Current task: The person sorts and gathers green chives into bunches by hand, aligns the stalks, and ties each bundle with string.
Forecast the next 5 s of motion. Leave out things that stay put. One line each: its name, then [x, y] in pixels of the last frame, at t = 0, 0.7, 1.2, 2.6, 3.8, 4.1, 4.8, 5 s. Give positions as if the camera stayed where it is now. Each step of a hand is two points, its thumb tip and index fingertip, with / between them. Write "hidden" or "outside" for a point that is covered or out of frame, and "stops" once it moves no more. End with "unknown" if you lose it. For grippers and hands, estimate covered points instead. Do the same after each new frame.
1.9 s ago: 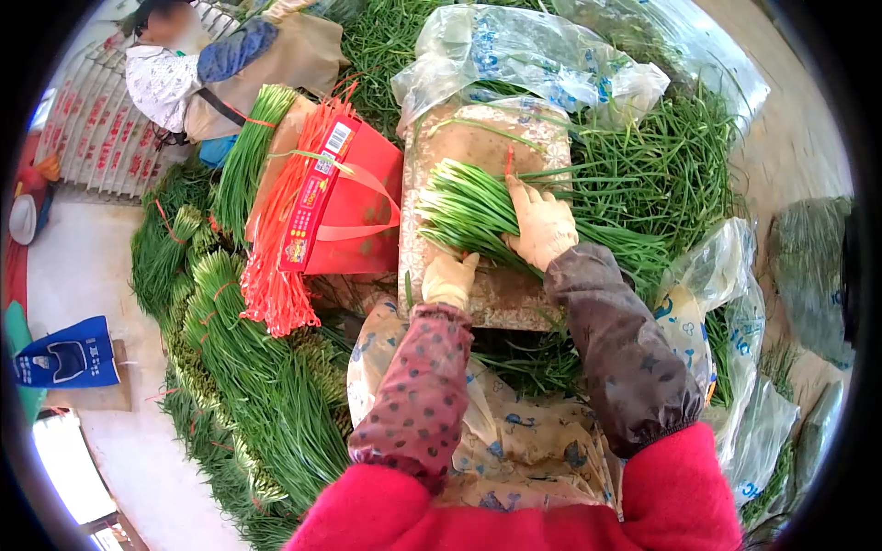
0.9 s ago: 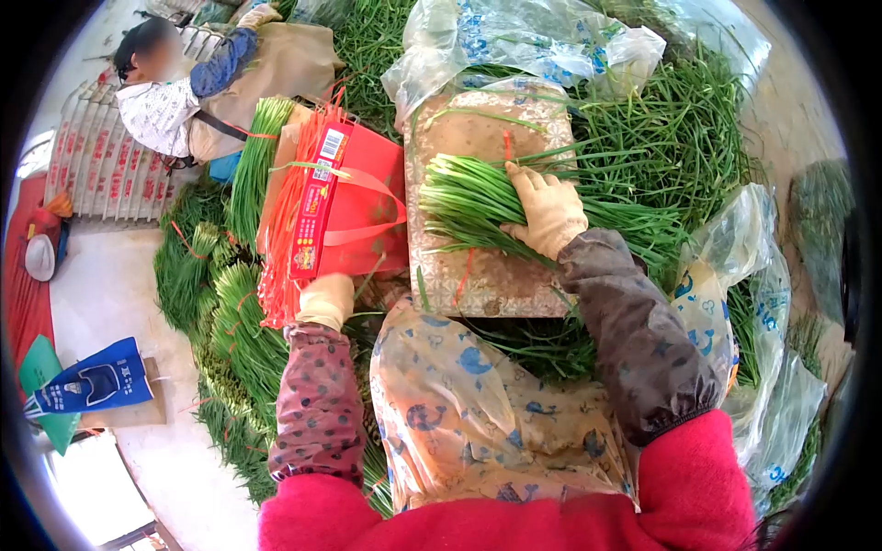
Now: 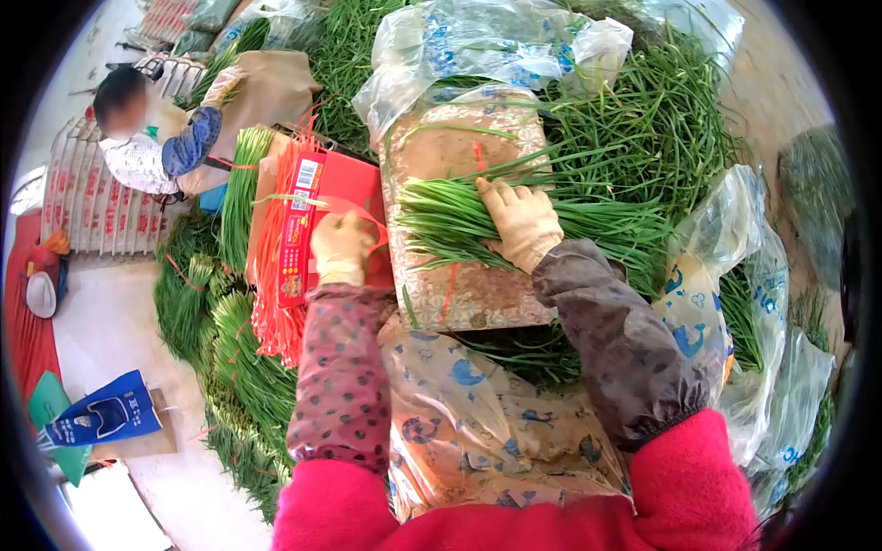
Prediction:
large bunch of green chives: [510, 223] [546, 226] [540, 226] [514, 215] [507, 229] [501, 229] [508, 227] [513, 231]
handful of green chives: hidden hidden hidden hidden [719, 315] [708, 323] [717, 331] [715, 337]
clear plastic bag with blue print: [737, 269] [737, 269] [737, 269] [746, 304] stops
left hand: [354, 214]/[360, 223] [471, 258]/[469, 177] [459, 212]/[474, 181] [449, 254]/[457, 169] [448, 255]/[458, 173] [447, 247]/[454, 176] [461, 243]/[454, 176] [478, 241]/[453, 186]
right hand: [490, 240]/[484, 180] [535, 235]/[517, 192] [672, 219]/[664, 201] [828, 318]/[831, 313] [739, 363]/[743, 335] [731, 354]/[740, 335] [737, 373]/[745, 357] [734, 382]/[747, 355]

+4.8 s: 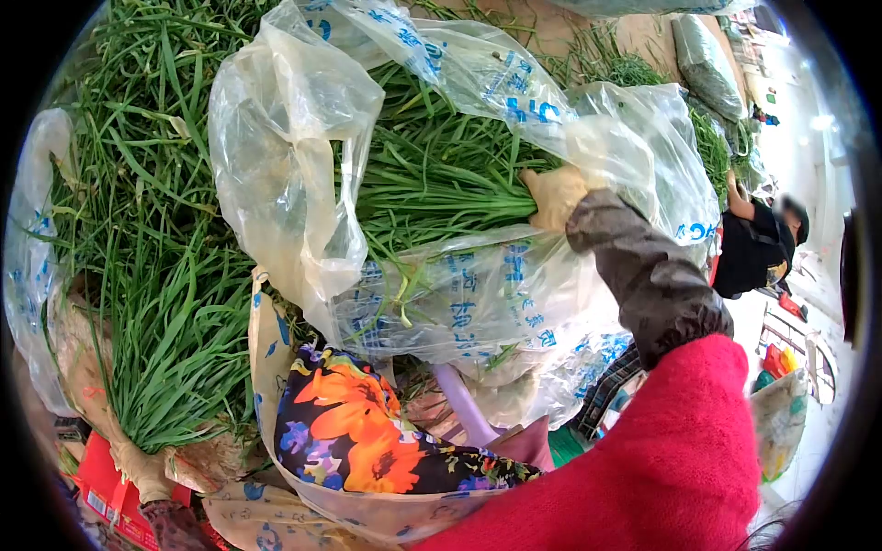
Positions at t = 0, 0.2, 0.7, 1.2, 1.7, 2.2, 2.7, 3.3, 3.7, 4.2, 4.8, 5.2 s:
large bunch of green chives: [165, 372] [170, 373] [165, 368] [172, 363] [168, 357] [164, 373] [160, 482] stops
handful of green chives: [462, 197] [464, 210] [476, 194] [473, 176] [555, 94] [540, 233] hidden hidden outside outside outside outside
left hand: [160, 433]/[106, 404] [161, 427]/[114, 408] [166, 443]/[106, 403] [167, 445]/[102, 403] [172, 448]/[102, 402] [175, 458]/[96, 416] outside outside outside/[169, 518] outside/[231, 549] outside outside
right hand: [535, 220]/[534, 189] [539, 236]/[532, 189] [554, 202]/[536, 165] [552, 213]/[534, 175] [640, 239]/[621, 190] [591, 340]/[592, 310] outside unknown

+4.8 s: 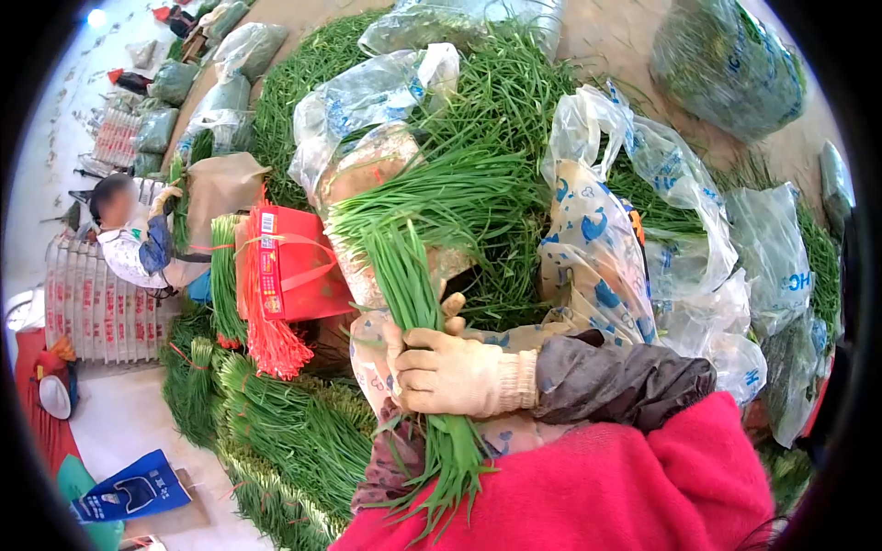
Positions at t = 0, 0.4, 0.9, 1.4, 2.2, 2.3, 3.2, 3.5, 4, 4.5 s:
handful of green chives: [425, 344] [399, 309] [447, 347] [428, 381] [432, 390] [431, 389] [366, 381] [331, 369] [341, 366] [343, 318]
left hand: [412, 322]/[436, 289] [423, 332]/[429, 324] [454, 399]/[456, 375] [449, 439]/[454, 398] [437, 453]/[450, 414] [431, 449]/[443, 408] [390, 430]/[396, 386] [366, 421]/[365, 375] [372, 420]/[377, 375] [371, 329]/[369, 307]
right hand: [434, 402]/[404, 397] [458, 350]/[434, 304] [497, 184]/[480, 187] [492, 71]/[489, 93] [445, 315]/[474, 312] [454, 308]/[470, 303] [472, 257]/[469, 255] [516, 122]/[524, 78] [410, 259]/[397, 257] [426, 277]/[450, 264]

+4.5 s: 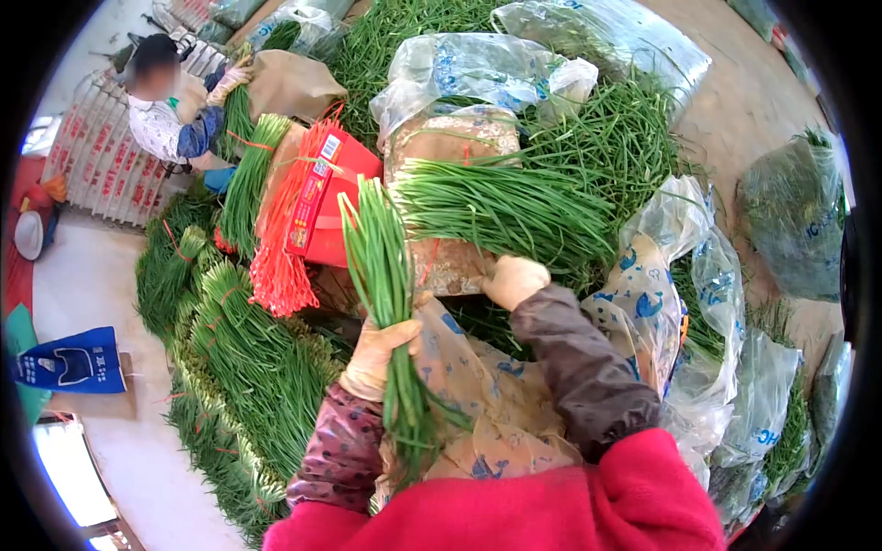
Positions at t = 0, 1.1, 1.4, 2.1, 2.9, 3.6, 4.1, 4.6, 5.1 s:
handful of green chives: [389, 296] [443, 242] [481, 202] [475, 187] hidden hidden hidden hidden hidden
left hand: [418, 324]/[418, 294] [437, 268]/[462, 241] [477, 252]/[469, 230] [437, 234]/[442, 223] [430, 204]/[436, 208] [394, 233]/[387, 232] [374, 245]/[368, 251] [442, 216]/[458, 163] [445, 205]/[462, 175]
right hand: [478, 284]/[504, 280] [434, 270]/[453, 224] [484, 228]/[495, 207] [473, 212]/[470, 180] [471, 209]/[473, 178] [471, 210]/[473, 178] [472, 211]/[474, 180] [481, 206]/[475, 184] [527, 254]/[521, 239]

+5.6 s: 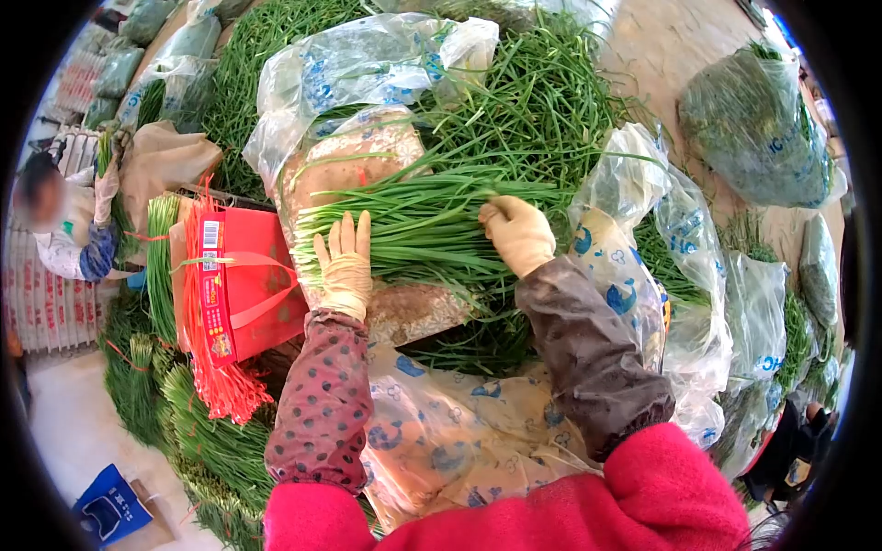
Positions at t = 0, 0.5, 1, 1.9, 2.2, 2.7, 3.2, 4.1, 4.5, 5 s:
large bunch of green chives: [420, 227] [418, 229] [420, 228] [415, 225] [426, 227] [419, 236] [415, 244] [405, 237] [414, 241] [408, 247]
red tie string: [365, 176] [365, 176] [365, 176] [365, 176] [365, 176] [365, 176] [365, 176] [354, 189] [356, 227] [353, 219]
left hand: [355, 251]/[363, 212] [357, 250]/[365, 213] [360, 254]/[366, 217] [361, 266]/[331, 241] [346, 259]/[336, 221] [349, 263]/[348, 210] [349, 257]/[350, 215] [358, 264]/[351, 220] [358, 264]/[345, 228] [349, 329]/[338, 321]
right hand: [484, 206]/[488, 205] [456, 230]/[445, 195] [514, 193]/[521, 171] [336, 229]/[346, 218] [352, 247]/[346, 228] [523, 247]/[516, 220] [443, 185]/[432, 180] [353, 195]/[363, 191] [354, 230]/[357, 218] [354, 219]/[356, 212]

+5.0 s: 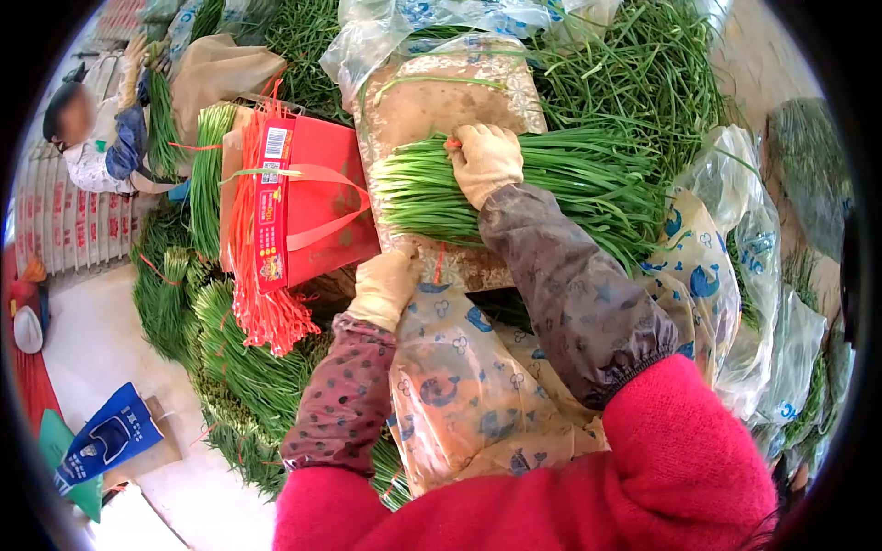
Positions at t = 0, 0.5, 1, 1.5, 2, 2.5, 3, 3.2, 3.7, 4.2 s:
large bunch of green chives: [510, 189] [512, 186] [510, 184] [509, 179] [513, 173] [514, 175] [523, 176] [529, 180] [522, 191] [528, 192]
red tie string: [451, 146] [452, 147] [454, 143] [453, 143] [455, 153] [455, 159] [455, 172] [463, 200] stops
left hand: [423, 266]/[410, 255] [472, 273]/[462, 261] [464, 258]/[464, 259] [453, 233]/[447, 209] [461, 172]/[434, 148] [461, 172]/[430, 148] [460, 177]/[436, 152] [425, 151]/[428, 126] [427, 147]/[425, 141] [394, 137]/[393, 131]
right hand: [453, 147]/[456, 140] [453, 146]/[457, 141] [453, 144]/[459, 142] [452, 145]/[460, 144] [459, 156]/[455, 149] [465, 161]/[458, 149] [460, 170]/[461, 168] [465, 183]/[463, 176] stops

